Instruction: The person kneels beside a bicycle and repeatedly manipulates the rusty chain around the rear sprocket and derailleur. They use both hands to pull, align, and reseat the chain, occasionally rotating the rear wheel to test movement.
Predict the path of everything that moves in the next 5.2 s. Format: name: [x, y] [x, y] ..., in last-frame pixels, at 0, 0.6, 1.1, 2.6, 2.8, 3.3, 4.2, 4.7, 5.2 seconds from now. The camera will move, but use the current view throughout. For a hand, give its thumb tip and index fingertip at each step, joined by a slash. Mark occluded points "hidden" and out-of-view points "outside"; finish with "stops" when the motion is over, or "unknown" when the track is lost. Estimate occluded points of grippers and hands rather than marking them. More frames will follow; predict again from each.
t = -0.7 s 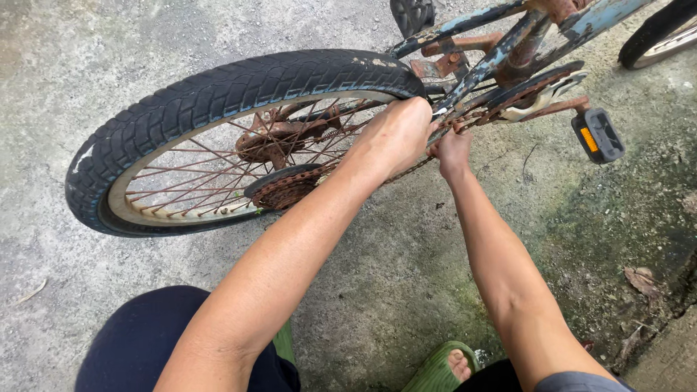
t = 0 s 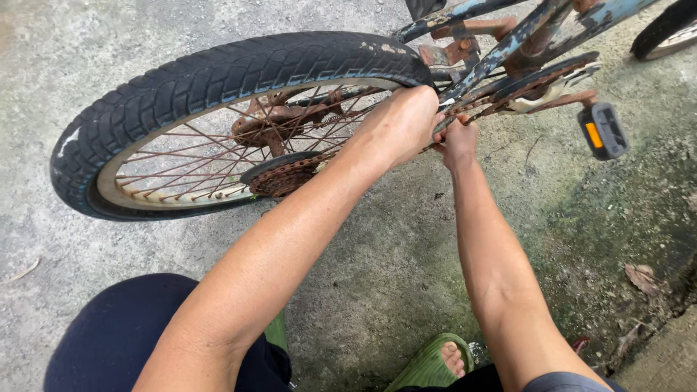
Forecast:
rusty bicycle chain: [462, 114] [461, 111] [459, 110] [466, 101] [469, 95] [474, 103] [479, 93] [477, 95] [468, 97]
left hand: [442, 119]/[425, 132] [441, 123]/[425, 134] [438, 120]/[422, 128] [430, 115]/[427, 121] [424, 115]/[424, 127] [427, 114]/[425, 120] [420, 114]/[426, 122] [413, 120]/[424, 128] [414, 115]/[421, 124]
right hand: [451, 121]/[449, 119] [453, 109]/[456, 111] [457, 106]/[458, 101] [438, 121]/[440, 128] [469, 145]/[477, 146] [581, 74]/[601, 36] [596, 59]/[600, 35] [596, 64]/[601, 44] [550, 82]/[545, 64]

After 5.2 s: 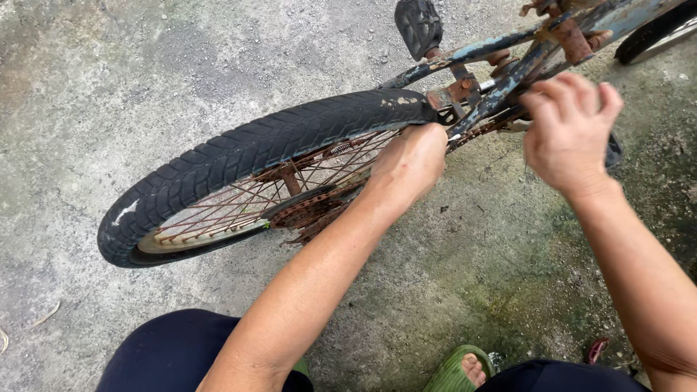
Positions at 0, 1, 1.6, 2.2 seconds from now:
left hand: [420, 158]/[427, 166] [427, 159]/[428, 166] [440, 155]/[429, 166] [440, 164]/[428, 173]
right hand: [542, 116]/[536, 100] [491, 132]/[512, 113] [551, 152]/[583, 131] [565, 165]/[582, 145]

